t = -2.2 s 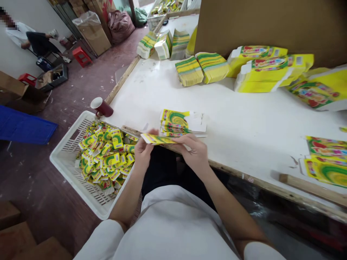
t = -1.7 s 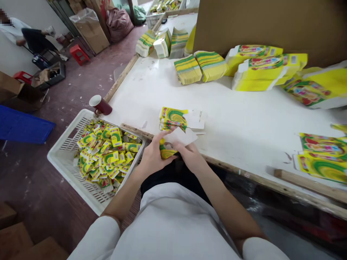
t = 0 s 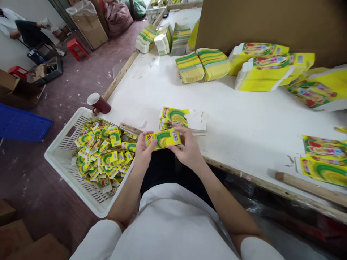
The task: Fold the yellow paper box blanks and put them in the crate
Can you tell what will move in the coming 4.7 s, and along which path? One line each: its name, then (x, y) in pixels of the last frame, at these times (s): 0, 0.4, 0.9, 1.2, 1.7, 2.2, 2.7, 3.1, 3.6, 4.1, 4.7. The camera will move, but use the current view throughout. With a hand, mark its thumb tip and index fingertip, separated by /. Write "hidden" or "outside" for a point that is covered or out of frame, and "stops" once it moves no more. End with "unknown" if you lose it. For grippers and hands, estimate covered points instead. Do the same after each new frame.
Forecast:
yellow paper box blank: (163, 139) (84, 140) hidden hidden hidden hidden hidden hidden hidden hidden hidden
yellow paper box blank: (182, 117) (182, 117) (177, 117) (154, 134) (157, 141) (167, 141) (174, 152) (171, 137) (165, 141) (162, 141) hidden
left hand: (156, 139)/(151, 133) (95, 141)/(91, 137) (158, 139)/(156, 130) (151, 134)/(161, 124) (143, 145)/(158, 134) (167, 161)/(158, 128) (170, 158)/(172, 143) (167, 145)/(151, 131) (158, 140)/(149, 132) (150, 138)/(146, 133) (141, 135)/(133, 128)
right hand: (168, 146)/(171, 129) (185, 126)/(185, 116) (183, 127)/(183, 116) (164, 146)/(163, 137) (161, 152)/(162, 141) (172, 146)/(166, 145) (173, 149)/(165, 131) (176, 144)/(171, 131) (174, 149)/(167, 143) (166, 148)/(173, 125) (182, 130)/(187, 119)

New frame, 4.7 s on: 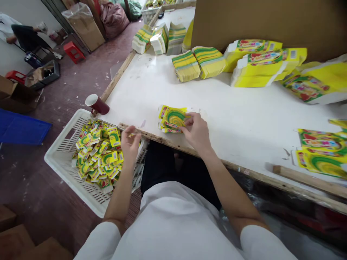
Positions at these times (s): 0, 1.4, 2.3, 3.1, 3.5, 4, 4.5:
yellow paper box blank: (176, 117) (171, 145) (166, 153) (164, 138) (100, 130) hidden hidden
yellow paper box blank: hidden (179, 115) (179, 115) (179, 115) (179, 115) (158, 130) (152, 141)
left hand: (140, 134)/(132, 126) (174, 155)/(167, 135) (171, 154)/(159, 130) (157, 138)/(151, 134) (98, 130)/(89, 129) (156, 142)/(150, 122) (158, 140)/(158, 138)
right hand: (181, 127)/(185, 116) (175, 141)/(167, 128) (169, 154)/(164, 134) (172, 146)/(167, 141) (180, 127)/(183, 112) (165, 142)/(171, 126) (154, 158)/(161, 145)

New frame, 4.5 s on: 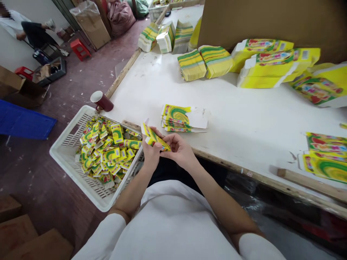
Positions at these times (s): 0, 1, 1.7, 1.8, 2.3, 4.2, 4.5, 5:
yellow paper box blank: (155, 137) (165, 138) (172, 142) (168, 142) (165, 139) hidden hidden hidden
yellow paper box blank: (183, 115) (183, 115) (183, 115) (183, 115) (183, 115) (177, 114) (160, 130) (162, 133)
left hand: (161, 137)/(160, 136) (157, 157)/(147, 119) (173, 156)/(173, 137) (173, 155)/(171, 134) (157, 137)/(147, 130) (96, 128)/(80, 123) (161, 141)/(154, 122) (152, 131)/(155, 127)
right hand: (157, 155)/(163, 143) (175, 140)/(170, 143) (169, 150)/(166, 128) (167, 151)/(163, 132) (172, 145)/(167, 138) (183, 124)/(184, 113) (166, 143)/(172, 126) (163, 141)/(165, 136)

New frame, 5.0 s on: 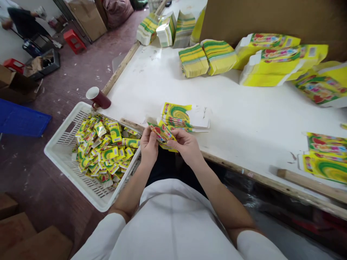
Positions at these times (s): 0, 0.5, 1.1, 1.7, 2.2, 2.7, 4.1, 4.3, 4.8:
yellow paper box blank: (163, 134) (166, 140) (173, 144) (165, 136) (166, 134) (90, 129) hidden hidden hidden
yellow paper box blank: (184, 113) (184, 113) (184, 113) (184, 113) (184, 113) (178, 114) (166, 140) (169, 138) (177, 145)
left hand: (153, 131)/(156, 127) (169, 161)/(159, 123) (170, 152)/(172, 139) (159, 137)/(147, 128) (160, 137)/(150, 128) (107, 126)/(92, 123) (155, 149)/(143, 117) (171, 153)/(165, 131) (175, 156)/(176, 138)
right hand: (164, 142)/(166, 136) (175, 142)/(166, 144) (173, 144)/(167, 126) (174, 143)/(168, 133) (167, 142)/(174, 126) (185, 125)/(186, 115) (176, 141)/(170, 141) (173, 145)/(171, 136) (176, 139)/(169, 128)

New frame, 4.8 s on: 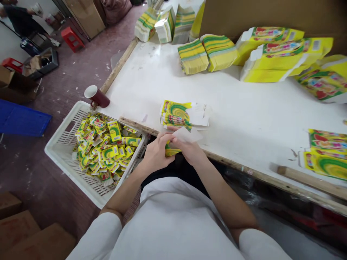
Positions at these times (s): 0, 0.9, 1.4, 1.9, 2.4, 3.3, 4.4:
yellow paper box blank: (175, 143) (167, 134) (162, 134) hidden hidden hidden hidden
yellow paper box blank: (183, 111) (183, 111) (183, 111) (177, 112) (151, 135) (164, 137) (171, 131)
left hand: (174, 154)/(175, 137) (160, 133)/(155, 126) (155, 133)/(150, 126) (107, 123)/(93, 119) (156, 131)/(154, 127) (154, 152)/(141, 111) (167, 141)/(152, 127)
right hand: (174, 137)/(167, 127) (174, 140)/(171, 137) (164, 140)/(173, 121) (182, 121)/(186, 111) (154, 157)/(157, 140) (175, 137)/(172, 140) (176, 138)/(174, 126)

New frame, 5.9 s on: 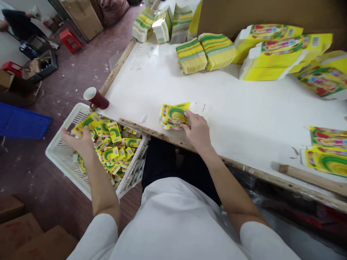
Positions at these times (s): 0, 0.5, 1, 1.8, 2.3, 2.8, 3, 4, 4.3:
yellow paper box blank: (177, 114) (153, 138) (160, 139) (164, 141) (174, 142) (171, 133) (166, 136) hidden hidden
right hand: (181, 124)/(183, 111) (158, 159)/(163, 139) (165, 142)/(169, 140) (173, 142)/(167, 144) (171, 137)/(167, 126) (176, 140)/(173, 127) (175, 143)/(168, 135) (185, 127)/(187, 116) (186, 128)/(188, 117)

